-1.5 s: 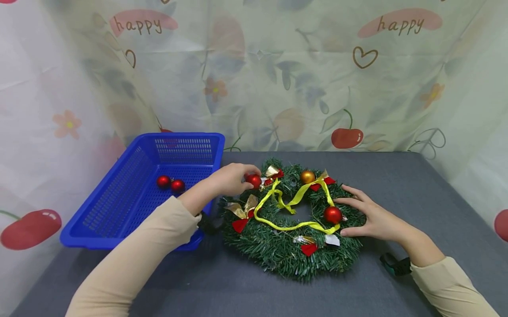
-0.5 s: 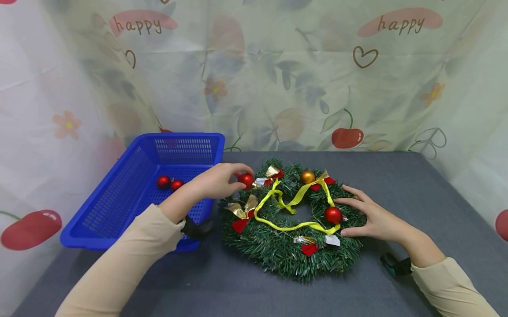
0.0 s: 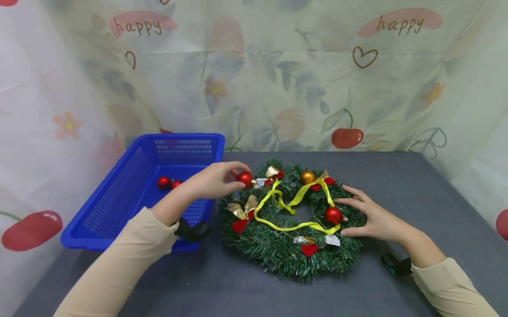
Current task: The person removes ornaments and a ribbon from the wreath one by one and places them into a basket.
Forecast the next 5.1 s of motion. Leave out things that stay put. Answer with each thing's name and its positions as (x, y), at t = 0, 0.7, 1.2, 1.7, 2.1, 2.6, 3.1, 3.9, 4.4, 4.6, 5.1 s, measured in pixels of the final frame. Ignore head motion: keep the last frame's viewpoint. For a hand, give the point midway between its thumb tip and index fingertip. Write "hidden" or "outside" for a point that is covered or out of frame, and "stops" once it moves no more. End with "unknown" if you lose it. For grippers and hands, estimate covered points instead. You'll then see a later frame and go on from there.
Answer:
small red ball ornament with gold cap: (245, 180) (241, 175) (236, 171) (230, 171) (224, 169) (218, 168) (211, 166) (203, 164) (200, 164) (198, 164) (195, 167)
left hand: (248, 179) (244, 174) (239, 169) (232, 169) (227, 168) (220, 166) (214, 164) (205, 162) (203, 162) (201, 163) (199, 166)

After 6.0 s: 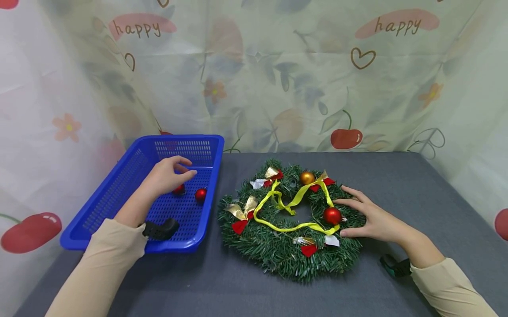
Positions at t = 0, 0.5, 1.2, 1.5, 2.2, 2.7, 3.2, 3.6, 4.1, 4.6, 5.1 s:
red ball ornament with silver cap: (333, 216) (333, 216) (333, 216) (333, 216) (333, 215) (333, 215) (332, 216) (326, 214) (319, 214) (312, 216) (304, 216)
left hand: (197, 168) (212, 166) (266, 192) (292, 205) (332, 215) (334, 213) (331, 214) (327, 213) (320, 214) (314, 214) (306, 215)

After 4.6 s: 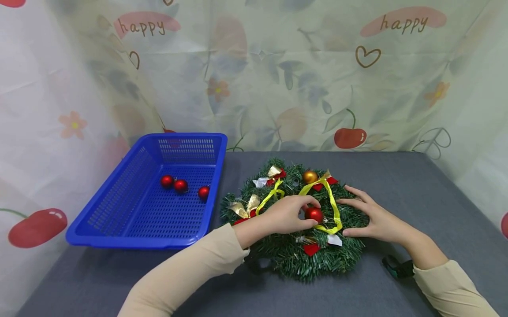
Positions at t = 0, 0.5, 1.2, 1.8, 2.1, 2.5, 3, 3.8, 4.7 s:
red ball ornament with silver cap: (314, 216) (307, 215) (302, 212) (296, 209) (289, 205) (282, 200) (261, 185) (234, 171) (205, 162)
left hand: (316, 213) (309, 214) (304, 211) (298, 207) (291, 205) (283, 199) (265, 184) (237, 171) (209, 161)

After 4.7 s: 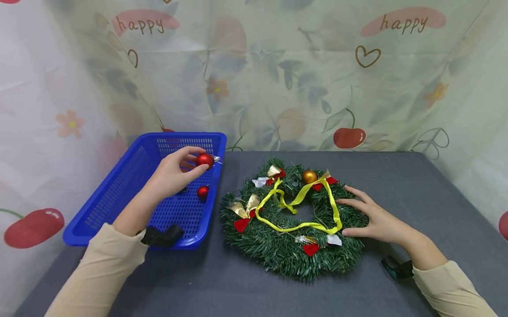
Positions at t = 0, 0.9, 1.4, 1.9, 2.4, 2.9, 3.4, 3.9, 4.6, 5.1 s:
red ball ornament with silver cap: (205, 161) (190, 158) (183, 157) (176, 156) (175, 158) (174, 159) (174, 161) (166, 233) stops
left hand: (208, 160) (193, 157) (187, 155) (182, 155) (180, 156) (179, 158) (178, 159) (180, 161) (194, 157) (230, 165)

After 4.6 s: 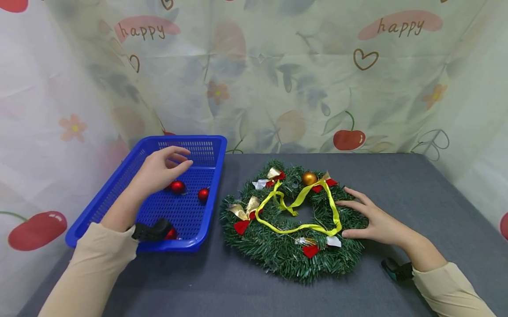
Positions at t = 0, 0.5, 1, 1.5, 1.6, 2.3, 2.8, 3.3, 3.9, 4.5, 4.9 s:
gold ball ornament: (310, 179) (310, 179) (310, 179) (310, 179) (310, 179) (309, 178) (310, 178) (308, 179) (300, 175) (296, 172) (293, 175)
left hand: (194, 160) (229, 167) (273, 178) (298, 180) (301, 179) (312, 174) (311, 175) (310, 177) (303, 174) (298, 172) (294, 174)

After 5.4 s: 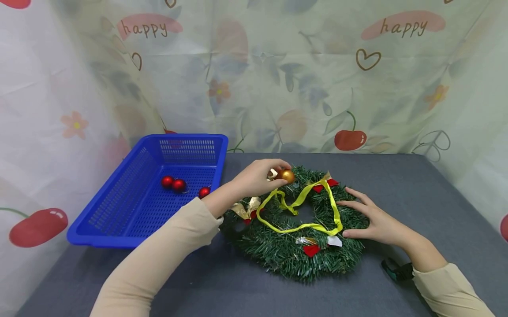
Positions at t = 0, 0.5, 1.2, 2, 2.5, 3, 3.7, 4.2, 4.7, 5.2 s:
gold ball ornament: (287, 177) (275, 179) (251, 175) (229, 164) (209, 159) (201, 158) (195, 160) (197, 164) (199, 167) (200, 171)
left hand: (288, 175) (277, 178) (253, 173) (229, 163) (212, 159) (203, 157) (197, 160) (200, 164) (201, 167) (202, 170)

